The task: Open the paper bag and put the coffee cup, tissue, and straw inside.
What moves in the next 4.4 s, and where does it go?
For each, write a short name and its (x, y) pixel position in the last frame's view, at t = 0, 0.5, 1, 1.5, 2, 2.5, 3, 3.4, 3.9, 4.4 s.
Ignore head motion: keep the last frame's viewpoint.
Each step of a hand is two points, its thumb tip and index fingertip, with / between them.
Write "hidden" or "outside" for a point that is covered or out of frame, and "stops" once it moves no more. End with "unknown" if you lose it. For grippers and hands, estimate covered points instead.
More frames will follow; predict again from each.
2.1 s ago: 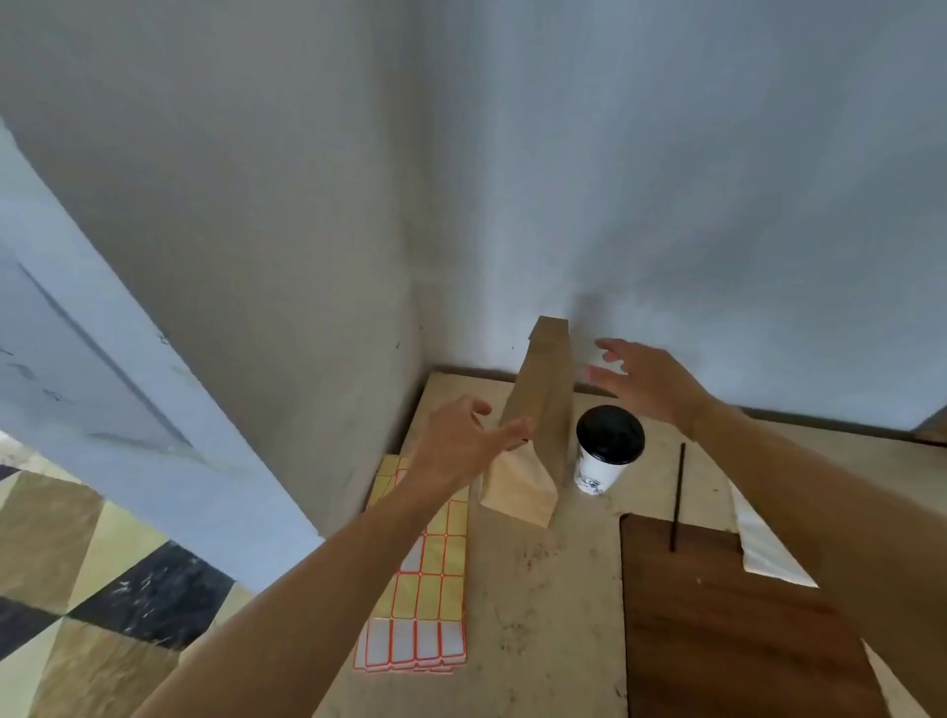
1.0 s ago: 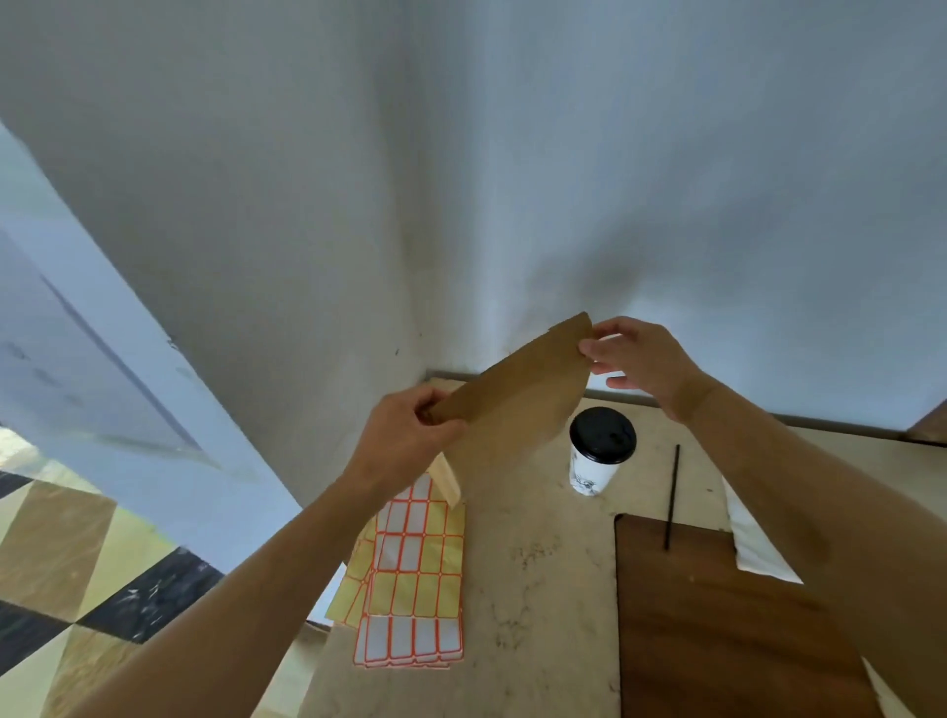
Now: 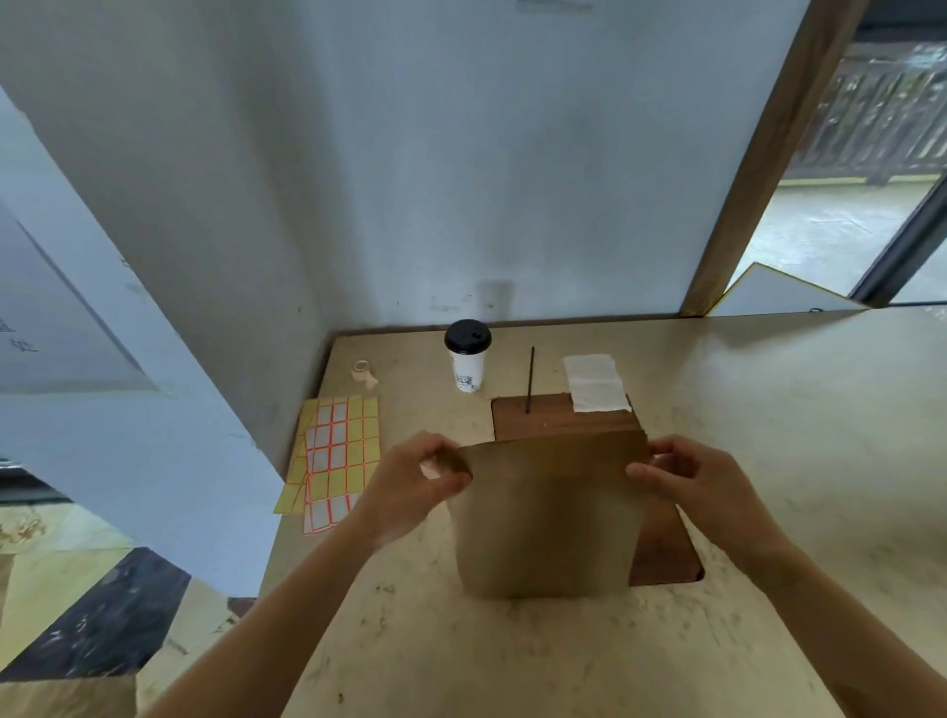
brown paper bag: (549, 515) (556, 525) (556, 531) (558, 534) (559, 518) (551, 501) (536, 492) (535, 491) (534, 482) (540, 470)
left hand: (467, 482)/(471, 463) (493, 496)/(509, 455) (503, 513)/(501, 497) (539, 484)/(533, 477) (519, 549)/(522, 463) (508, 530)/(504, 447) (509, 518)/(510, 424) (514, 523)/(513, 436) (511, 509)/(512, 426) (507, 510)/(515, 420)
right hand: (626, 474)/(632, 455) (622, 499)/(635, 440) (554, 472)/(550, 481) (542, 514)/(551, 510) (578, 554)/(551, 462) (585, 542)/(537, 441) (560, 521)/(522, 428) (551, 519)/(517, 430) (499, 365)/(500, 342) (470, 349)/(469, 302)

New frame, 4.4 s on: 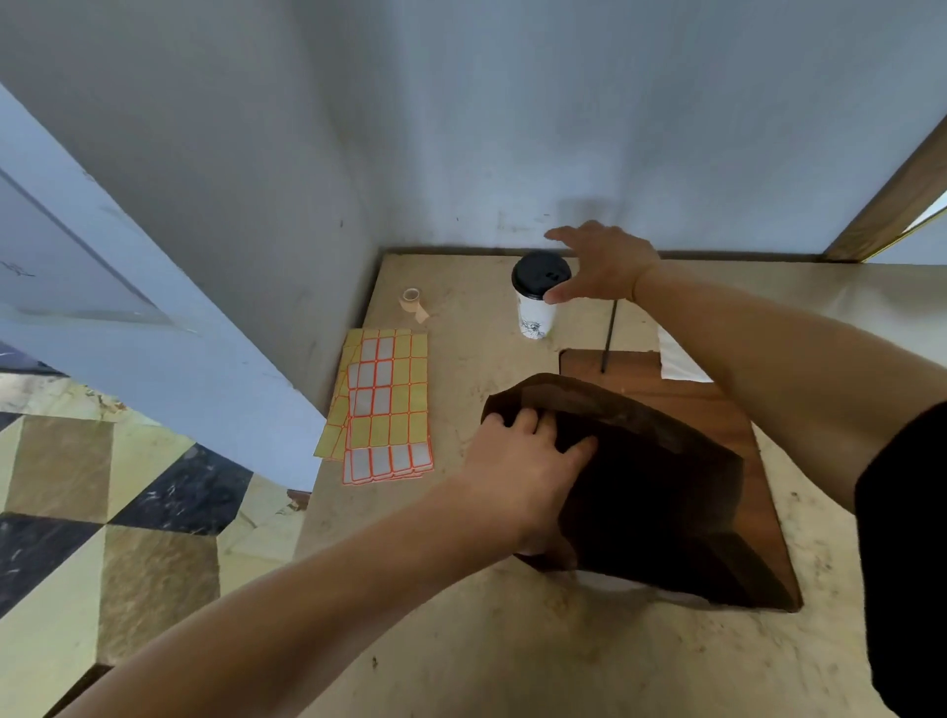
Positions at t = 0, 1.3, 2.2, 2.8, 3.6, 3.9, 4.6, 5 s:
brown paper bag: (629, 496) (641, 534) (596, 484) (584, 490) (589, 496) (596, 494) (588, 488) (589, 488)
white coffee cup with black lid: (539, 293) (549, 287) (730, 399) (658, 538) (602, 522) (572, 522) hidden hidden
left hand: (578, 538)/(600, 418) (578, 545)/(605, 424) (593, 568)/(599, 448) (570, 534)/(589, 453) (563, 574)/(573, 446) (557, 574)/(580, 418) (561, 564)/(584, 415) (563, 561)/(585, 419)
right hand: (546, 301)/(551, 234) (552, 311)/(550, 245) (691, 444)/(741, 253) (637, 584)/(648, 420) (601, 567)/(589, 455) (570, 569)/(549, 438) (530, 540)/(524, 460) (533, 538)/(530, 456)

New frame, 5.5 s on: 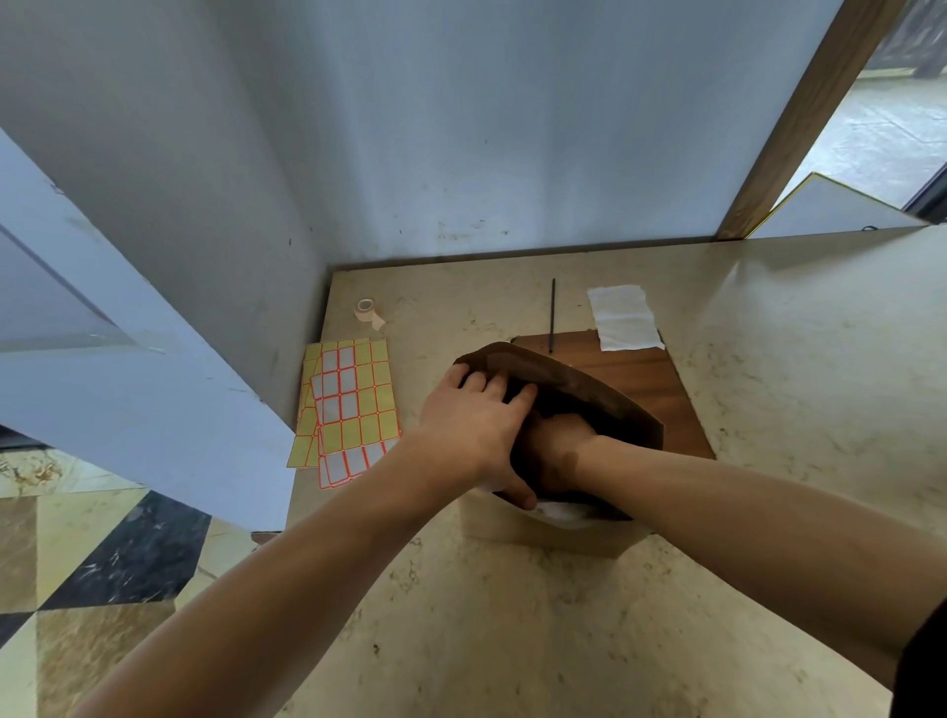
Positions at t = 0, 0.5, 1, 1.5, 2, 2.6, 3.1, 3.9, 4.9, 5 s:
brown paper bag: (555, 452) (567, 455) (562, 461) (561, 463) (538, 473) stops
white tissue: (624, 318) (624, 318) (624, 318) (624, 318) (624, 318) (624, 318) (624, 318) (624, 317) (637, 289) (633, 304)
left hand: (540, 492)/(540, 372) (534, 494)/(539, 373) (538, 484)/(552, 369) (541, 447)/(562, 366) (589, 337)/(596, 308) (596, 299)/(593, 295) (605, 314)/(601, 306) (601, 301)/(601, 303) (593, 248)/(589, 250) (588, 261)/(585, 262)
right hand: (506, 490)/(498, 419) (530, 505)/(511, 413) (612, 487)/(586, 380) (617, 455)/(594, 381) (663, 362)/(643, 345) (662, 306)/(660, 297) (642, 318)/(638, 309) (646, 305)/(644, 306) (656, 263)/(655, 262) (648, 271)/(649, 271)

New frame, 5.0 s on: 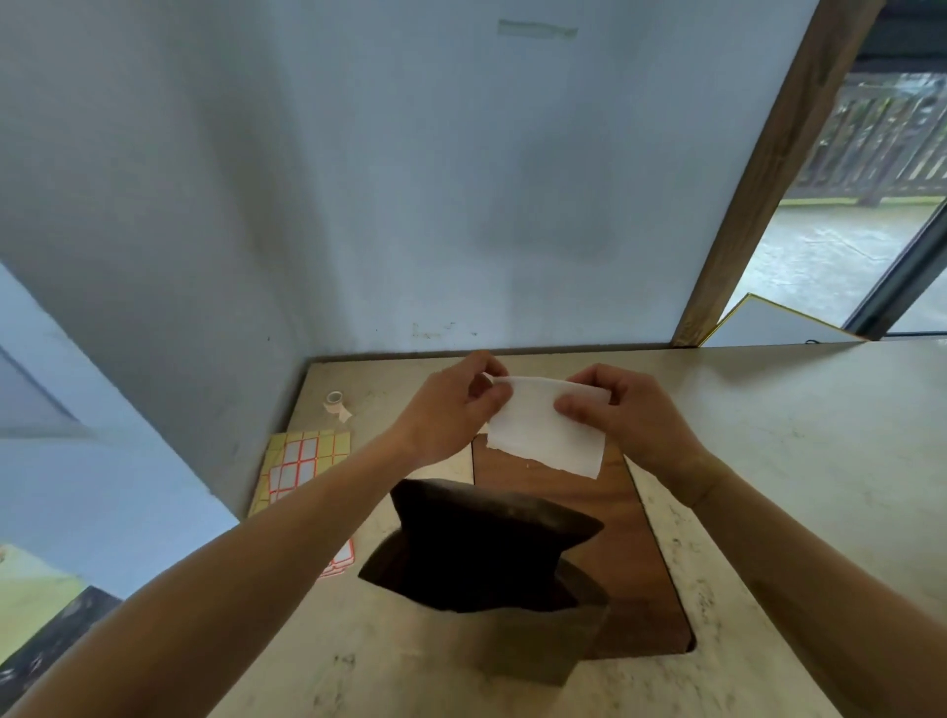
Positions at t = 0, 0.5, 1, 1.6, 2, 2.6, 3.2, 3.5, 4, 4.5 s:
brown paper bag: (491, 580) (496, 585) (505, 574) (519, 583) (520, 569) (520, 568) (520, 564) (516, 566) (525, 576) (557, 613)
white tissue: (546, 423) (518, 508) (502, 571) (537, 619) (516, 611) hidden hidden hidden hidden hidden
left hand: (508, 383)/(506, 382) (447, 527)/(456, 513) (424, 623)/(461, 529) (429, 647)/(472, 505) (429, 638)/(473, 505) (430, 641)/(471, 505) (434, 631)/(477, 507) (436, 620)/(477, 509) (436, 615)/(479, 496) (432, 617)/(476, 488)
right hand: (558, 395)/(559, 395) (523, 471)/(519, 468) (484, 521)/(488, 526) (531, 561)/(528, 563) (509, 557)/(516, 550) (499, 578)/(503, 570) (492, 539)/(487, 541) (494, 494)/(477, 483) (531, 405)/(526, 393) (515, 447)/(513, 419)

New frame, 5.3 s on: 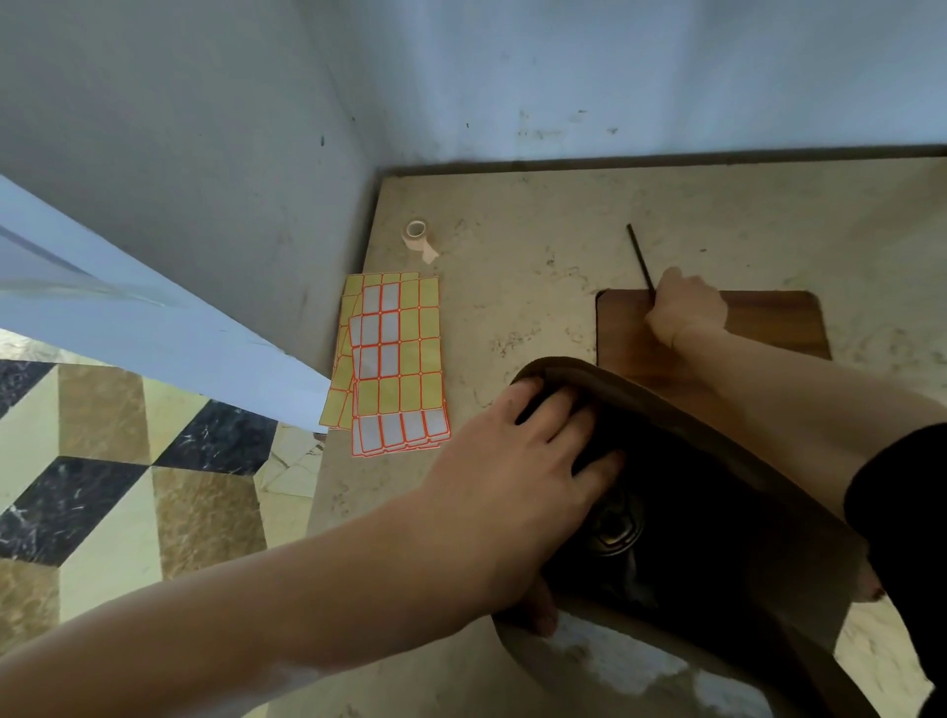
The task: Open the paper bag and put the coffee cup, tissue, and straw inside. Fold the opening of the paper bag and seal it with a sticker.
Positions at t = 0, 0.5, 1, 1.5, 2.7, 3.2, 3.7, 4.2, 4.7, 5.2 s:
brown paper bag: (688, 548) (688, 564) (675, 576) (668, 578) (658, 572) (658, 573) (666, 589) (671, 679) (658, 609) (649, 591)
thin black straw: (642, 262) (659, 251) (943, 443) hidden hidden hidden hidden hidden hidden hidden
left hand: (563, 590)/(643, 421) (569, 613)/(649, 436) (576, 625)/(648, 450) (572, 622)/(641, 450) (579, 622)/(650, 457) (573, 624)/(646, 462) (581, 610)/(643, 481) (566, 591)/(594, 438) (535, 576)/(577, 404) (556, 520)/(573, 428)
right hand: (667, 308)/(670, 300) (702, 299)/(695, 292) outside outside (619, 539)/(627, 519) (626, 531)/(628, 515) (660, 540)/(634, 514) outside/(819, 525) (774, 669)/(788, 580) (782, 605)/(832, 571)

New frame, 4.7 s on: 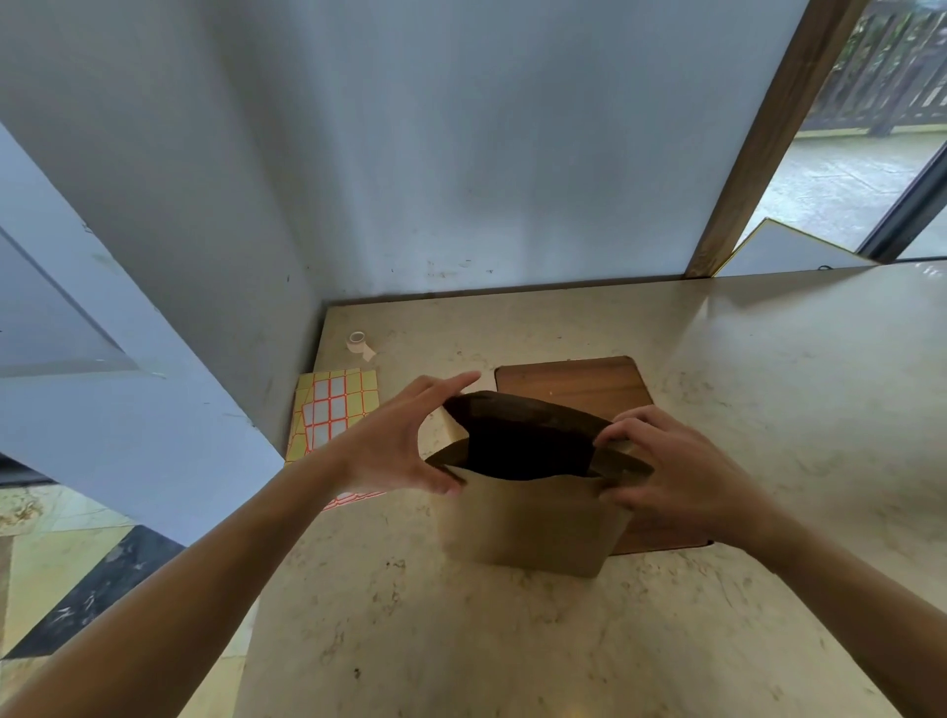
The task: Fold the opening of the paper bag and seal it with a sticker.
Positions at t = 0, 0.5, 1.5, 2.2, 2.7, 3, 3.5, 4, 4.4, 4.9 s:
brown paper bag: (536, 486) (536, 496) (528, 512) (531, 512) (546, 511) (554, 517) (554, 519) (561, 526) stops
left hand: (463, 487)/(472, 373) (472, 453)/(474, 393) (519, 479)/(512, 466) (481, 453)/(477, 454) (475, 451)/(476, 448) (486, 458)/(478, 456) (485, 459)/(480, 455) (387, 434)/(389, 439) (333, 448)/(317, 442) (338, 439)/(312, 429)
right hand: (598, 497)/(591, 442) (598, 468)/(607, 430) (559, 479)/(553, 476) (589, 477)/(580, 472) (599, 446)/(590, 441) (619, 467)/(607, 457) (603, 458)/(595, 449) (428, 424)/(435, 433) (379, 422)/(396, 420) (359, 411)/(369, 398)

